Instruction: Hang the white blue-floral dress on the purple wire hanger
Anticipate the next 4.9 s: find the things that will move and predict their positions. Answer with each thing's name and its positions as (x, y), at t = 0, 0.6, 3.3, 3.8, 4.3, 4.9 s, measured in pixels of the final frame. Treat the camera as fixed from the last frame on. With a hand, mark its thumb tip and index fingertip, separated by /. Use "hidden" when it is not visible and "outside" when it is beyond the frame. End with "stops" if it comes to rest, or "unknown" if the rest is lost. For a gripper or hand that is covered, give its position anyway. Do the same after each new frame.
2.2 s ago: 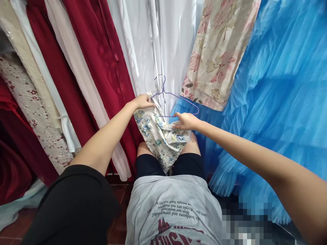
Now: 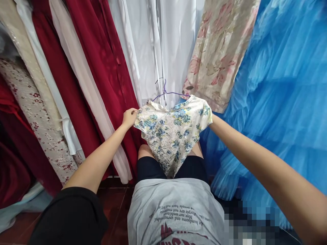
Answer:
white blue-floral dress: (172, 133) (168, 137) (145, 158) (152, 145) (157, 132) (163, 132)
purple wire hanger: (168, 99) (166, 100) hidden (156, 124) (156, 95) (160, 99)

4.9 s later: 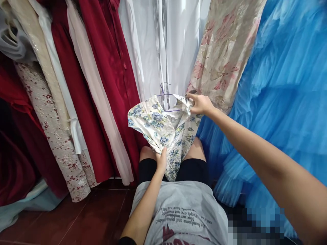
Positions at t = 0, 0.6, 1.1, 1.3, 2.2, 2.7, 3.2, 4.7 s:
purple wire hanger: (165, 102) (163, 110) stops
left hand: (164, 148)/(161, 143) (163, 155)/(162, 152) (172, 156)/(170, 153) (171, 155)/(171, 157) (171, 157)/(171, 159) (174, 157)/(173, 160) (172, 157)/(171, 160) (177, 159)/(176, 162)
right hand: (187, 109)/(186, 99) (171, 144)/(172, 145) (171, 152)/(168, 150) (172, 152)/(171, 151) (174, 152)/(174, 152) (173, 141)/(175, 141) (169, 149)/(173, 148) (170, 123)/(171, 124)

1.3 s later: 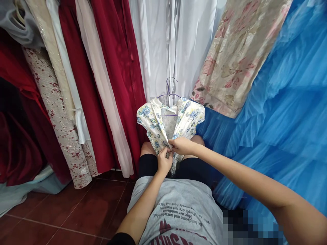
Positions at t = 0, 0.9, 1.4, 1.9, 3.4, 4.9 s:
white blue-floral dress: (170, 129) (171, 131) (170, 129) (171, 129) (170, 127) (166, 123)
left hand: (171, 151)/(172, 153) (171, 153)/(172, 155) (175, 153)/(174, 157) (173, 154)/(172, 156) (178, 156)/(177, 159) (134, 99)/(137, 100)
right hand: (173, 148)/(172, 147) (175, 148)/(175, 148) (176, 137)/(178, 138) (171, 146)/(175, 144) (174, 118)/(175, 120) (169, 114)/(172, 117)

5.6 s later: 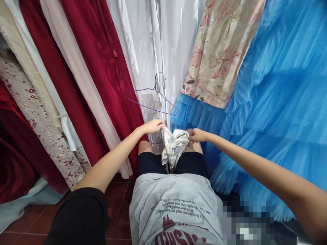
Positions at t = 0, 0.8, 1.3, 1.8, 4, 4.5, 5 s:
white blue-floral dress: (174, 145) (175, 146) (177, 150) (176, 161) (162, 138) (161, 130) (166, 128)
purple wire hanger: (154, 100) (162, 101) (162, 102) (164, 100) (155, 98) stops
left hand: (163, 128)/(162, 130) (164, 111)/(163, 104) (162, 99)/(157, 89) (159, 95)/(158, 82) (139, 123)/(134, 129) (127, 114)/(128, 116) (137, 95)/(138, 91)
right hand: (187, 141)/(189, 140) (183, 116)/(185, 125) (179, 125)/(184, 134) (169, 148)/(180, 153) (168, 102)/(173, 102) (176, 99)/(177, 97) unknown

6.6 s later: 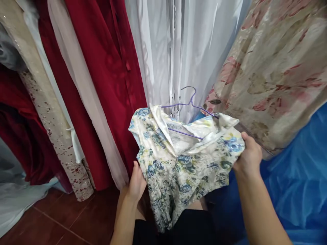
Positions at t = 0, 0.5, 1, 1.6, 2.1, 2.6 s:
white blue-floral dress: (181, 163) (166, 161) (164, 163) (178, 159) (174, 159) (165, 159)
purple wire hanger: (188, 120) (175, 128) stops
left hand: (140, 158)/(151, 156) (146, 166)/(143, 161) (155, 178)/(151, 166) (175, 193)/(166, 182) (176, 194)/(177, 195) (173, 192)/(175, 196)

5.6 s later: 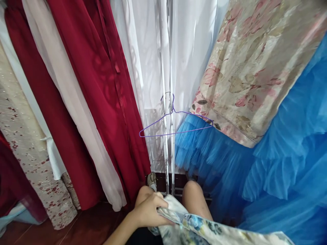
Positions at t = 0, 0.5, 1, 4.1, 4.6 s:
white blue-floral dress: (204, 228) (169, 178) (173, 162) hidden hidden
left hand: (172, 216)/(160, 214) (141, 151)/(143, 147) (153, 129)/(152, 130) unknown

